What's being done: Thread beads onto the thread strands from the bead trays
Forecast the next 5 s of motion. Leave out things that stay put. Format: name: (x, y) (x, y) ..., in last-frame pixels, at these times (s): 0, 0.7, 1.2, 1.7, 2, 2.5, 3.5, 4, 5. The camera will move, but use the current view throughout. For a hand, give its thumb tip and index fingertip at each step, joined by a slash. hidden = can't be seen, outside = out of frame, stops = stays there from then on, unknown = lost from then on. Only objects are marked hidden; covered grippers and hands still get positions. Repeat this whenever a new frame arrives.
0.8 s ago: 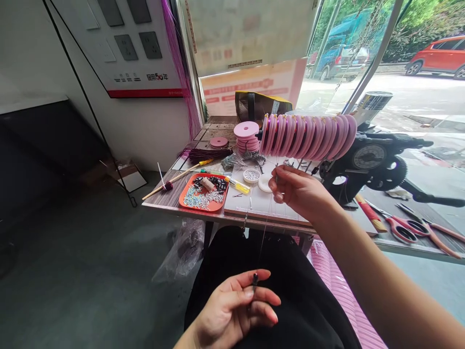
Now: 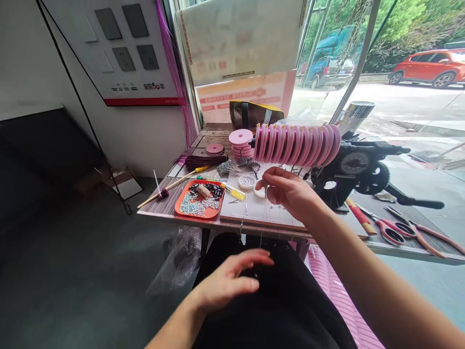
thin beaded thread strand: (260, 247) (266, 217) (255, 250) (252, 258) (252, 268) (252, 263) (249, 239) (265, 187) (254, 253)
left hand: (266, 290)/(275, 266) (274, 221)/(268, 232) (259, 258)/(256, 270) (255, 262)/(258, 275) (257, 266)/(261, 277) (255, 267)/(258, 279) (256, 249)/(252, 233) (267, 184)/(268, 184) (260, 252)/(264, 259)
right hand: (264, 176)/(268, 179) (265, 178)/(268, 181) (264, 178)/(269, 182) (260, 189)/(259, 190) (251, 270)/(256, 278) (251, 237)/(250, 245) (264, 192)/(262, 188) (267, 179)/(265, 180) (254, 243)/(257, 253)

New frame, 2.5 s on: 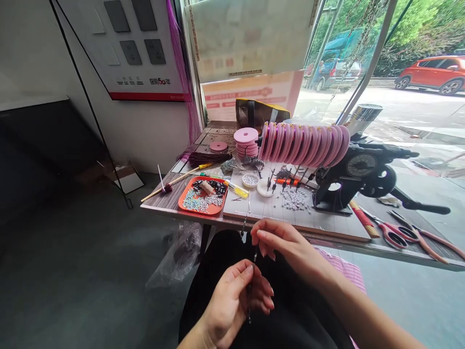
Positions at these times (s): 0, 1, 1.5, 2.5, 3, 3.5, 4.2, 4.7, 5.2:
thin beaded thread strand: (255, 258) (251, 235) (270, 184) (256, 249) (257, 242) hidden hidden hidden hidden
thin beaded thread strand: (269, 183) (269, 183) (269, 183) (269, 183) (269, 183) (273, 184) (271, 244) (268, 251) (269, 263)
left hand: (257, 262)/(260, 274) (258, 245)/(255, 229) (272, 181)/(273, 182) (263, 248)/(266, 254) (262, 242)/(264, 248) (272, 206)/(274, 195) (274, 247)/(275, 262) (269, 263)/(271, 280) (270, 289)/(279, 274)
right hand: (255, 232)/(253, 240) (270, 189)/(267, 185) (273, 176)/(270, 177) (258, 239)/(260, 248) (269, 220)/(263, 220) (273, 172)/(271, 177) (282, 175)/(283, 182) (280, 176)/(282, 182) (283, 175)/(284, 180)

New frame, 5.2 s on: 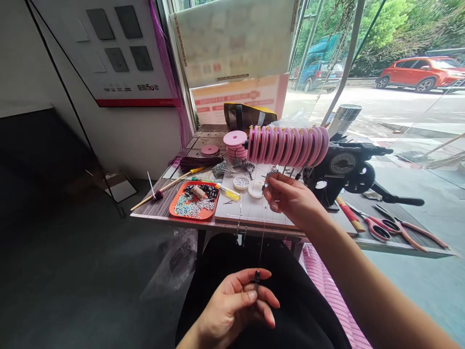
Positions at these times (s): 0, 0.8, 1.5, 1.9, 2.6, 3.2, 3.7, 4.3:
thin beaded thread strand: (259, 267) (265, 186) (258, 232) (256, 249) (253, 253) (254, 253) (251, 231) (261, 206)
left hand: (261, 294)/(269, 277) (273, 180)/(276, 186) (265, 233)/(265, 247) (260, 252)/(264, 267) (254, 261)/(260, 274) (254, 265)/(262, 277) (258, 244)/(252, 227) (269, 201)/(268, 208)

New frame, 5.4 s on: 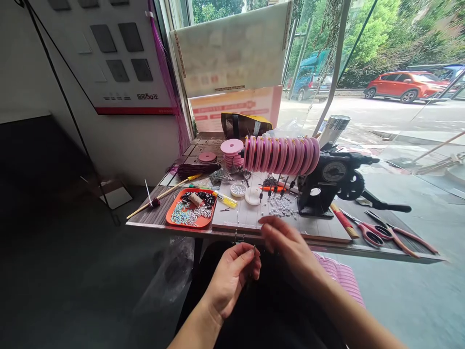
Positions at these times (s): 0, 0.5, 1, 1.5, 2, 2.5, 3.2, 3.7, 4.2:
thin beaded thread strand: (261, 196) (270, 205) (269, 238) (260, 259) (259, 275) (254, 282) (258, 280) (261, 281) (262, 283)
left hand: (258, 248)/(259, 253) (268, 216)/(267, 205) (272, 242)/(274, 258) (261, 269)/(264, 284) (260, 299)/(267, 276) (259, 298)/(262, 266) (262, 299)/(259, 263) (264, 310)/(261, 268) (263, 316)/(264, 269)
right hand: (264, 223)/(259, 224) (266, 186)/(266, 192) (270, 189)/(269, 196) (269, 191)/(270, 196) (274, 190)/(276, 194) (258, 256)/(254, 248) (255, 291)/(262, 299) (259, 299)/(263, 303) (259, 299)/(263, 306)

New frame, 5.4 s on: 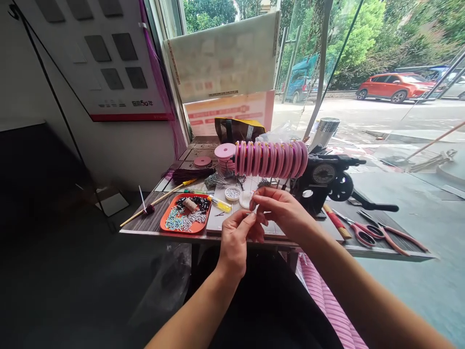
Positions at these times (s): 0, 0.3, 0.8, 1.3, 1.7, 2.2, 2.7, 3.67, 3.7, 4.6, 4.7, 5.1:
thin beaded thread strand: (255, 211) (251, 254) (250, 262) (248, 267) (248, 271) (248, 272) (247, 268) (254, 237) (254, 239) (251, 250) (253, 247) hidden
left hand: (258, 215)/(263, 225) (257, 252)/(258, 264) (253, 268)/(256, 280) (252, 271)/(256, 281) (249, 275)/(254, 288) (249, 279)/(254, 290) (246, 280)/(253, 289) (259, 247)/(257, 260) (259, 250)/(257, 265) (257, 252)/(256, 259) (256, 251)/(258, 250) (272, 212)/(271, 202)
right hand: (254, 198)/(258, 204) (257, 197)/(259, 200) (256, 198)/(260, 199) (257, 198)/(260, 199) (257, 197)/(261, 198) (258, 197)/(260, 199) (257, 196)/(260, 198) (255, 197)/(258, 205) (255, 198)/(258, 207) (267, 205)/(264, 204) (263, 194)/(261, 193) (262, 192)/(262, 199)

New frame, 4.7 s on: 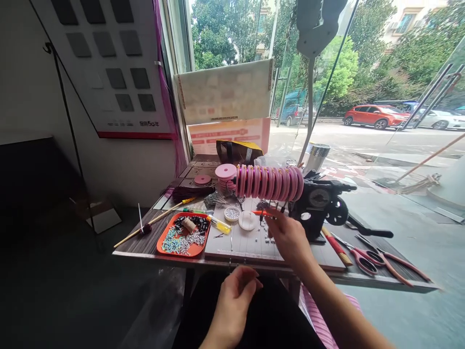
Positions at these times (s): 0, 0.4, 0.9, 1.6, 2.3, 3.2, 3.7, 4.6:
thin beaded thread strand: (262, 217) (267, 228) (268, 260) (263, 293) (263, 312) (274, 216) (274, 217) (267, 284)
left hand: (259, 279)/(261, 278) (275, 237)/(273, 226) (272, 269)/(274, 288) (266, 310)/(271, 328) (267, 336)/(275, 319) (284, 212)/(286, 214) (282, 214)/(280, 221) (271, 288)/(268, 304)
right hand: (265, 217)/(263, 216) (264, 216)/(265, 222) (270, 217)/(265, 219) (271, 221)/(271, 221) (272, 220)/(274, 219) (274, 205)/(274, 211) (276, 209)/(274, 214) (270, 216)/(270, 217)

